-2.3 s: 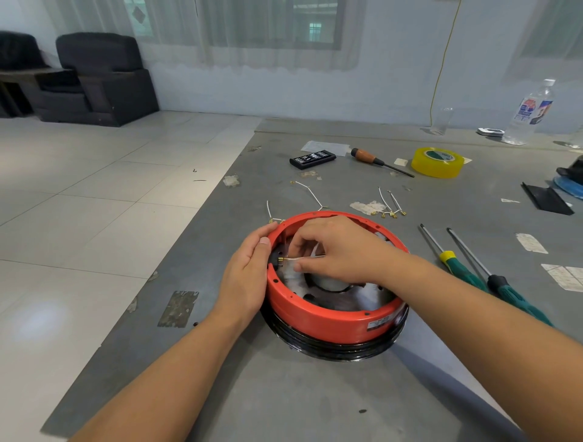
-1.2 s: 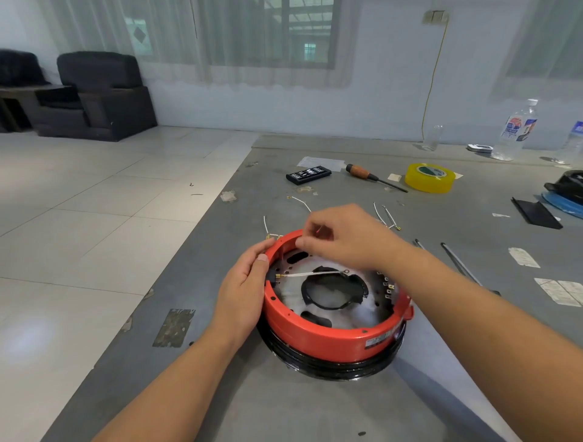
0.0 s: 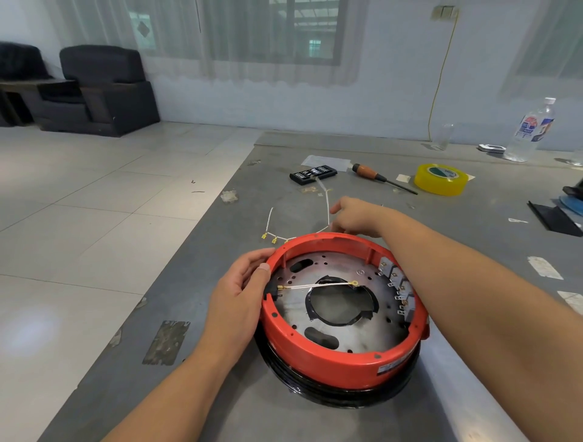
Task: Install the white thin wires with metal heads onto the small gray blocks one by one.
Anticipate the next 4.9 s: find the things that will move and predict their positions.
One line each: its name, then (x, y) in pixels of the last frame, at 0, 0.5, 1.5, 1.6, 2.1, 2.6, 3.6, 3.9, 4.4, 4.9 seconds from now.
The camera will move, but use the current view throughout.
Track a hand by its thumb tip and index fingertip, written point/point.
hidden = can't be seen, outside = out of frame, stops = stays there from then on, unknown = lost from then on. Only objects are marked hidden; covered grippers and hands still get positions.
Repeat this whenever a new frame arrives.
long white wire with several brass terminals: (323, 228) (349, 196) (341, 256) (340, 258) (335, 256) (341, 241) (342, 157) (345, 191) (365, 247) (353, 256)
left hand: (266, 265)/(277, 250) (267, 263)/(279, 250) (276, 265)/(278, 248) (280, 268)/(280, 257) (291, 278)/(293, 273) (286, 273)/(288, 270) (260, 243)/(259, 243) (256, 244)/(258, 247) (276, 258)/(277, 261) (271, 262)/(277, 262)
right hand: (340, 228)/(340, 223) (360, 190)/(356, 192) (358, 249)/(350, 248) (359, 251)/(351, 250) (368, 262)/(339, 239) (364, 223)/(351, 222) (352, 163)/(343, 161) (357, 193)/(351, 198) (371, 259)/(363, 258) (355, 256)/(348, 256)

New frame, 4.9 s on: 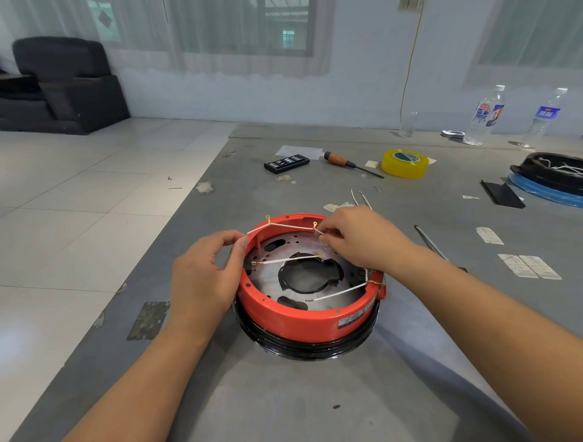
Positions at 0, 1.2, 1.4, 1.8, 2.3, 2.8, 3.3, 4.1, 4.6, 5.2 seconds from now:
long white wire with several brass terminals: (317, 231) (272, 235) (272, 235) (270, 249) (282, 259) (285, 257) (354, 229) stops
left hand: (242, 239)/(248, 239) (260, 246)/(257, 237) (255, 244)/(257, 240) (255, 254)/(258, 256) (259, 259)/(264, 260) (260, 259)/(263, 261) (270, 259)/(271, 258) (258, 258)/(259, 261) (257, 260)/(259, 262) (234, 239)/(240, 234)
right hand: (321, 232)/(316, 234) (274, 237)/(269, 237) (277, 238)/(271, 239) (279, 244)/(274, 244) (293, 257)/(285, 257) (292, 259)/(289, 256) (273, 262)/(282, 260) (269, 261)/(273, 257) (268, 259)/(269, 257) (267, 248)/(268, 251)

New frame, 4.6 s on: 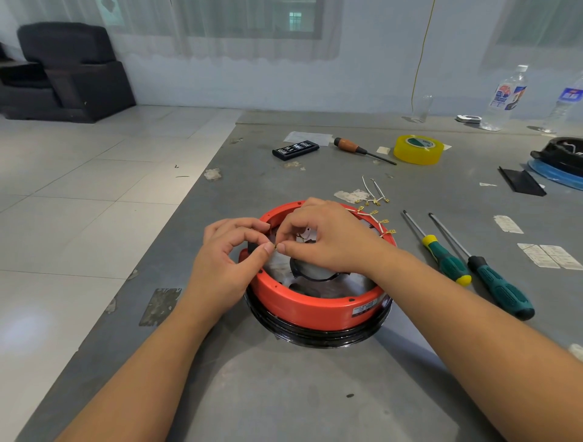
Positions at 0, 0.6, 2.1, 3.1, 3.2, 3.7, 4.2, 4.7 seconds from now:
long white wire with several brass terminals: (367, 215) (368, 215) (347, 213) stops
left hand: (268, 248)/(270, 249) (245, 225)/(250, 220) (248, 236)/(259, 220) stops
right hand: (279, 246)/(280, 244) (278, 235)/(280, 238) (278, 253)/(282, 256) (267, 248)/(271, 248) (265, 249)/(269, 249) (271, 252)/(276, 251) (268, 254)/(274, 251) (272, 257)/(274, 250)

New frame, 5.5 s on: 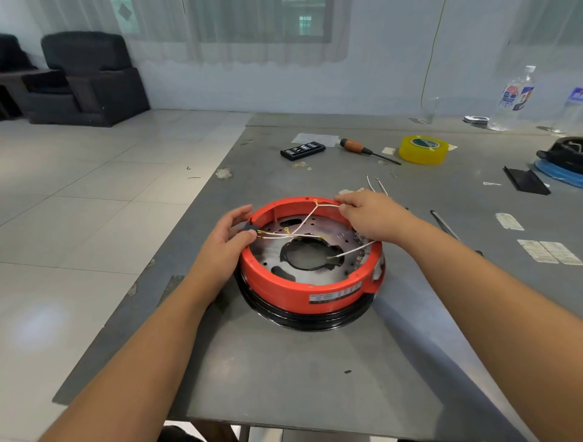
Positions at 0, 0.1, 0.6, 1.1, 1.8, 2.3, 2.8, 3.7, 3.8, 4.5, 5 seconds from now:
round red and black appliance housing: (310, 262) (304, 262) (300, 266) (300, 251) (297, 215) (296, 214) (295, 213) (295, 214) (295, 215) (294, 215) (289, 211)
long white wire with several brass terminals: (333, 206) (335, 211) (343, 218) (346, 217) (343, 198) (342, 199) (321, 201) (302, 237) (304, 239) (325, 231) (326, 227)
short white wire with brass ring terminal: (291, 236) (287, 236) (287, 235) (298, 222) (301, 190) (301, 188) (300, 188) (300, 186) (300, 188) (301, 188) (293, 185)
left hand: (253, 237)/(256, 210) (249, 233)/(249, 212) (255, 262)/(235, 221) (249, 231)/(259, 200) (235, 184)/(231, 202) (260, 212)/(243, 203) (257, 212)/(242, 202) (259, 208)/(245, 203) (258, 208)/(243, 204) (254, 209)/(242, 204) (249, 207)/(232, 201)
right hand: (344, 204)/(335, 203) (345, 207)/(338, 211) (359, 222)/(351, 225) (344, 211)/(347, 225) (351, 198)/(345, 210) (343, 189)/(352, 178) (321, 196)/(319, 200) (303, 211)/(295, 214) (305, 210)/(295, 214) (333, 205)/(337, 189) (319, 199)/(324, 193)

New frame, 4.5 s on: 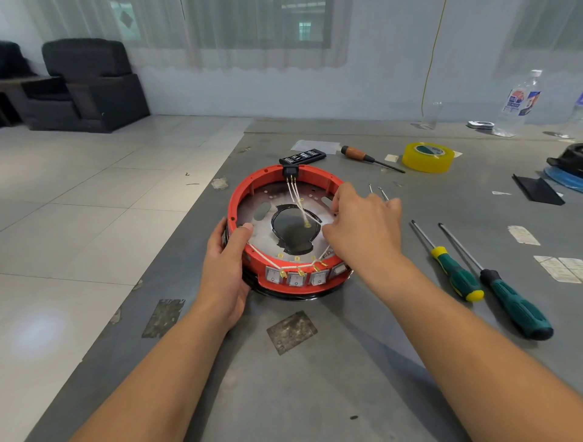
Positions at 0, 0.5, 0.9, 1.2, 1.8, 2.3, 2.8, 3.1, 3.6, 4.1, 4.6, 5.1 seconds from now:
round red and black appliance housing: (293, 231) (288, 227) (281, 206) (284, 204) (293, 195) (289, 195) (291, 194) (299, 191) (306, 189) stops
long white wire with several brass terminals: (326, 249) (328, 245) (320, 238) (322, 240) (305, 256) (334, 234) (313, 228) (303, 231) stops
short white wire with brass ring terminal: (300, 202) (291, 199) (286, 182) (289, 181) (303, 176) (298, 175) (300, 174) (310, 177) (321, 175) (323, 175) (326, 178) (330, 179)
left hand: (250, 226)/(237, 219) (243, 224)/(226, 216) (243, 218)/(212, 208) (248, 221)/(222, 209) (269, 235)/(225, 190) (261, 232)/(226, 211) (256, 226)/(228, 205) (263, 230)/(229, 194) (283, 240)/(245, 214) (290, 260)/(249, 215) (290, 260)/(247, 211) (293, 262)/(249, 209)
right hand: (334, 221)/(339, 203) (320, 214)/(325, 209) (294, 266)/(293, 250) (294, 270)/(294, 252) (299, 253)/(301, 250) (326, 253)/(318, 237) (316, 230)/(312, 225) (308, 224)/(307, 227) (307, 231)/(303, 233) (311, 226)/(304, 229) (310, 222)/(308, 231) (312, 220)/(311, 230)

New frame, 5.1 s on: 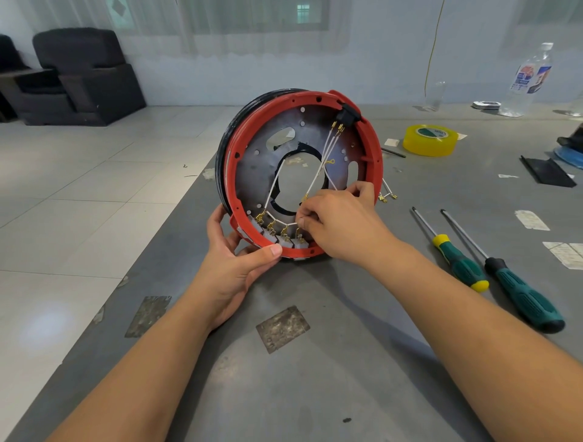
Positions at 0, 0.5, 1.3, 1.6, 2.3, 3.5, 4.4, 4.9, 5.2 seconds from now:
long white wire with several brass terminals: (294, 224) (294, 226) (292, 229) (292, 227) (288, 226) (285, 215) stops
right hand: (304, 210)/(303, 220) (302, 212)/(301, 221) (301, 214)/(297, 222) (302, 215)/(298, 222) (295, 214)/(289, 218) (298, 215)/(291, 220) (294, 214)/(287, 219) stops

